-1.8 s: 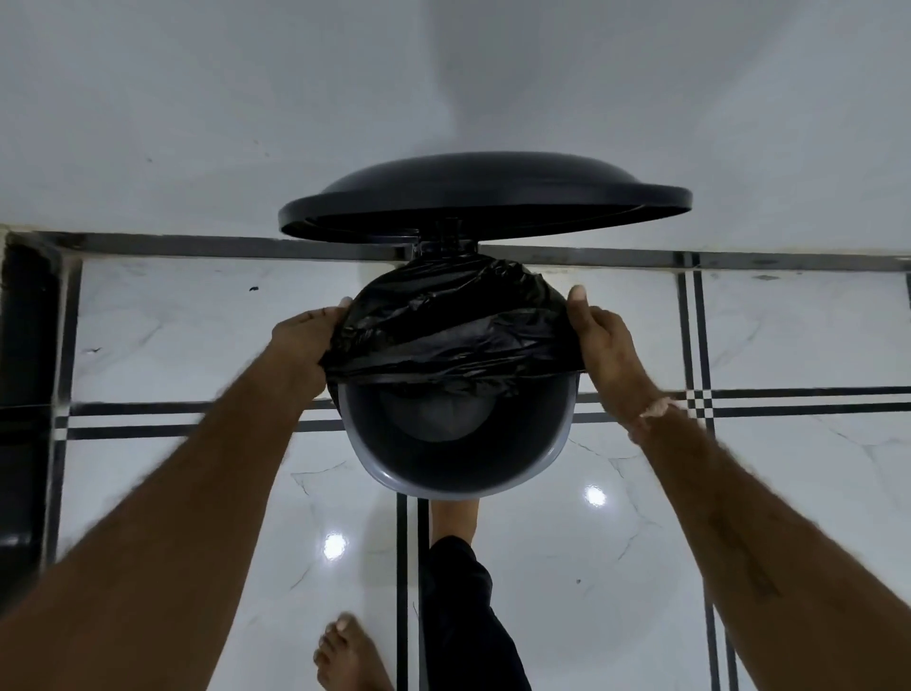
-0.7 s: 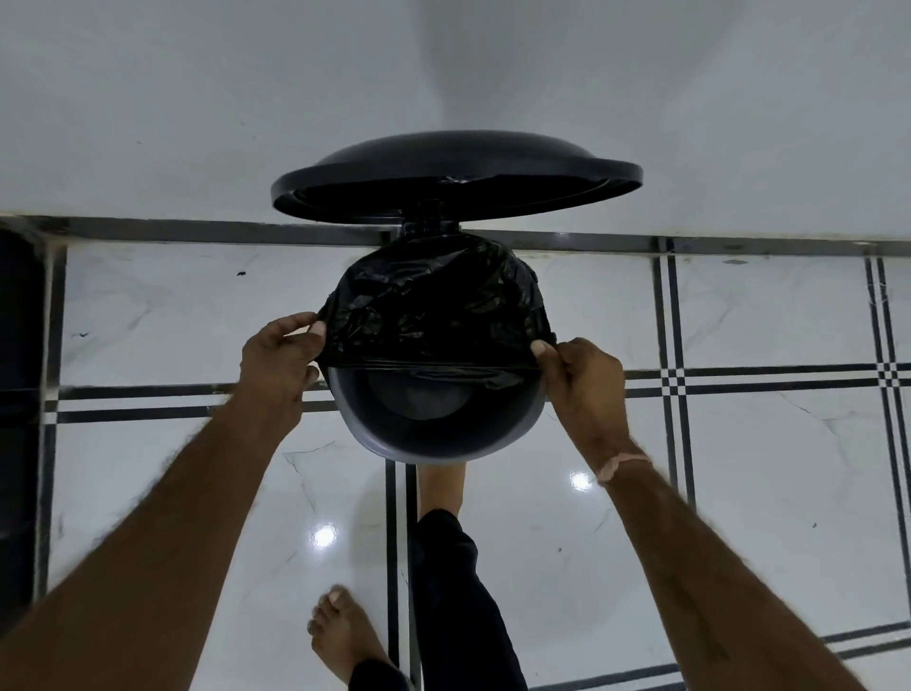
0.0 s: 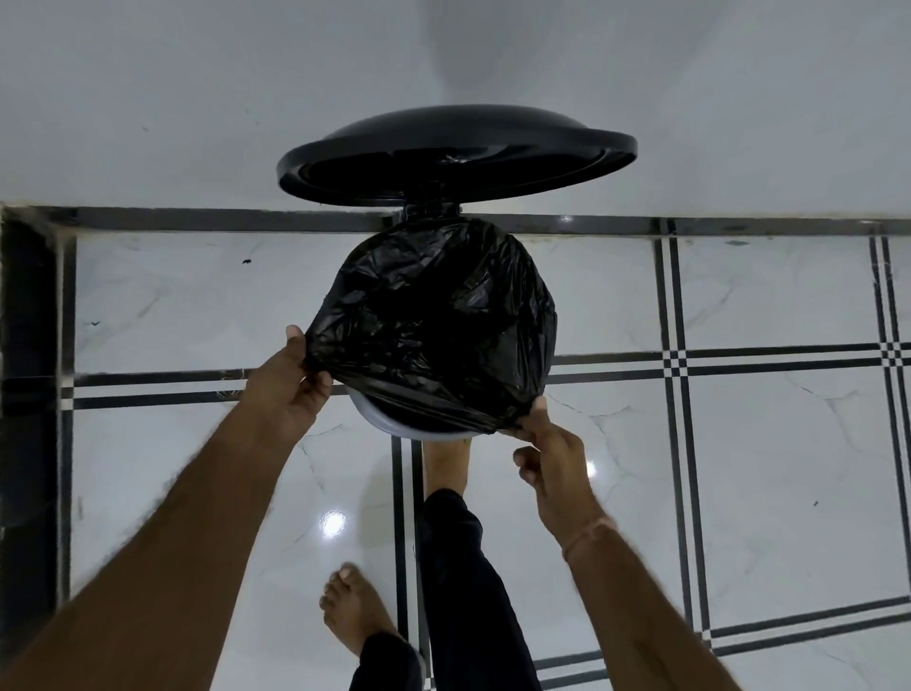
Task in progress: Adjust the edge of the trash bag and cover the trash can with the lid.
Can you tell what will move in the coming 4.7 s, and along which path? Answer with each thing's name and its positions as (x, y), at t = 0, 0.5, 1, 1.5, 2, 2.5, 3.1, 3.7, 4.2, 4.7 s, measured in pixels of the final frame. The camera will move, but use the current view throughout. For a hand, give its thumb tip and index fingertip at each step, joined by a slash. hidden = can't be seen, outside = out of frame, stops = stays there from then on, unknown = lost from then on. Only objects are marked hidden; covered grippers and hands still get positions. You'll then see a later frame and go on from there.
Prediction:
black plastic trash bag: (438, 325) (439, 329) (437, 326) (440, 324) (444, 320) (447, 323) (454, 329) (451, 316) (456, 308) (446, 323)
left hand: (302, 318)/(323, 338) (330, 377)/(340, 380) (327, 313)/(327, 336) (327, 299)/(321, 306) (343, 265)/(355, 291) (343, 274)/(355, 295) stops
right hand: (539, 399)/(507, 418) (552, 413)/(490, 431) (561, 349)/(539, 372) (559, 301)/(568, 308) (542, 246)/(516, 263) (523, 218)/(502, 257) (424, 305)/(427, 301) (403, 359)/(397, 355) (405, 352)/(405, 354) (443, 263)/(439, 259)

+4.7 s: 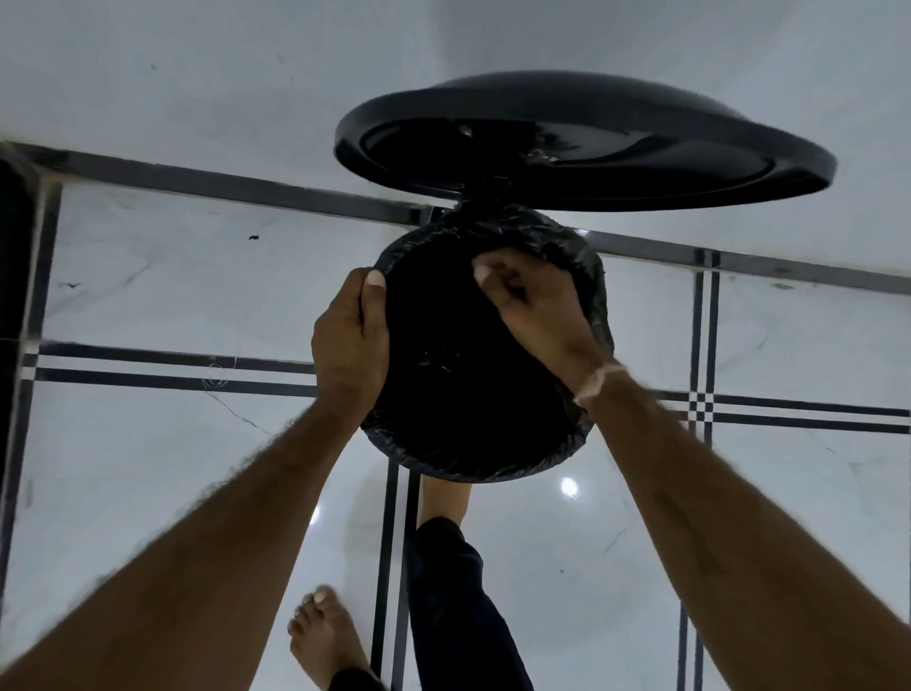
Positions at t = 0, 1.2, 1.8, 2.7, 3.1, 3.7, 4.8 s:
left hand: (370, 275)/(381, 305) (423, 222)/(416, 245) (376, 262)/(398, 272) (359, 306)/(380, 324) (347, 302)/(385, 333) (340, 302)/(382, 326) (340, 371)/(368, 367)
right hand: (486, 275)/(481, 268) (553, 236)/(547, 253) (589, 255)/(570, 278) (600, 311)/(567, 325) (612, 307)/(567, 324) (601, 299)/(561, 319) (598, 376)/(586, 378)

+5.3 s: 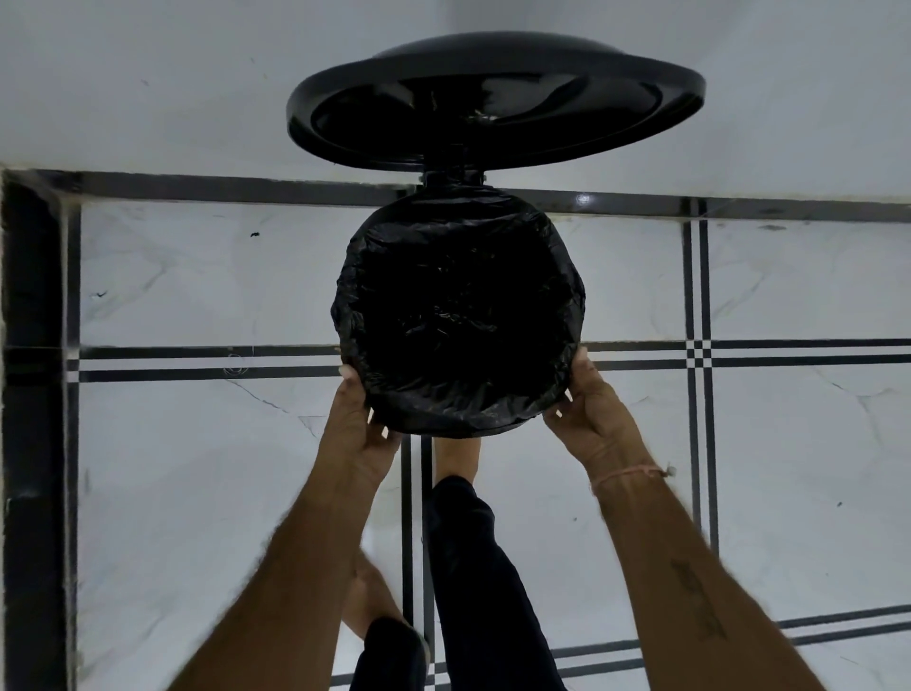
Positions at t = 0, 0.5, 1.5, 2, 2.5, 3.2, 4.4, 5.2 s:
left hand: (348, 362)/(377, 362) (371, 373)/(378, 374) (370, 381)/(381, 371) (356, 346)/(381, 349) (339, 296)/(365, 323) (350, 324)/(358, 334) (348, 326)/(359, 337) (330, 284)/(356, 303)
right hand: (574, 349)/(558, 346) (577, 356)/(568, 367) (575, 367)/(560, 366) (569, 346)/(555, 346) (583, 310)/(564, 327) (571, 318)/(556, 327) (564, 325)/(562, 324) (582, 256)/(551, 285)

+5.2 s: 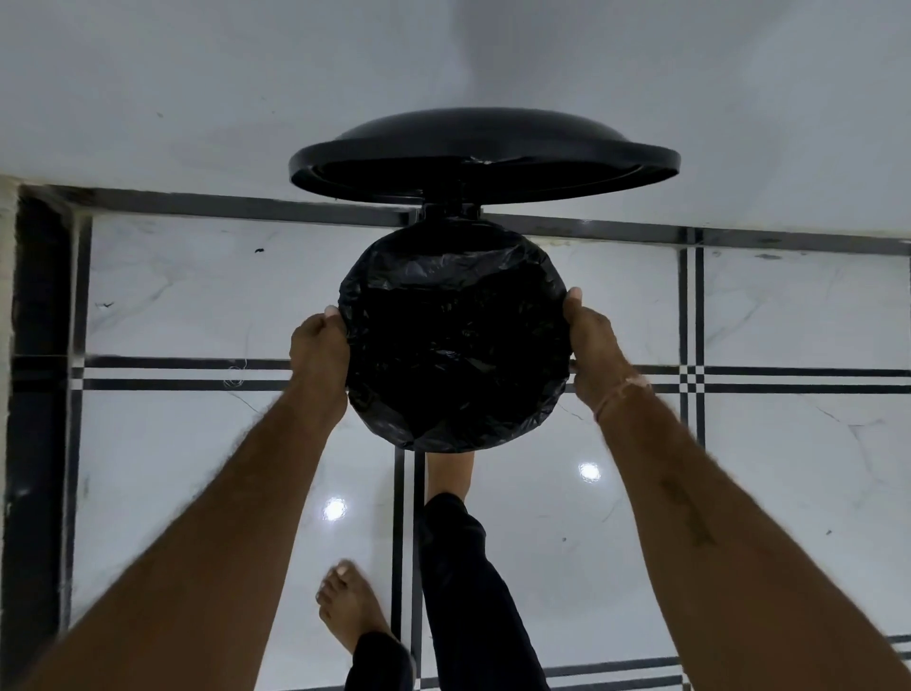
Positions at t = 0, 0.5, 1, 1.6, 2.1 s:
black plastic trash bag: (455, 335) (454, 333) (456, 331) (456, 361) hidden
round black trash can lid: (484, 157) (484, 157) (484, 157) (483, 202) (451, 350)
left hand: (330, 311)/(353, 329) (368, 238)/(379, 258) (367, 216)/(372, 248) (362, 155)/(367, 178) (422, 391)/(363, 329)
right hand: (574, 290)/(544, 316) (527, 221)/(511, 264) (536, 221)/(529, 233) (588, 154)/(570, 190) (515, 368)/(555, 319)

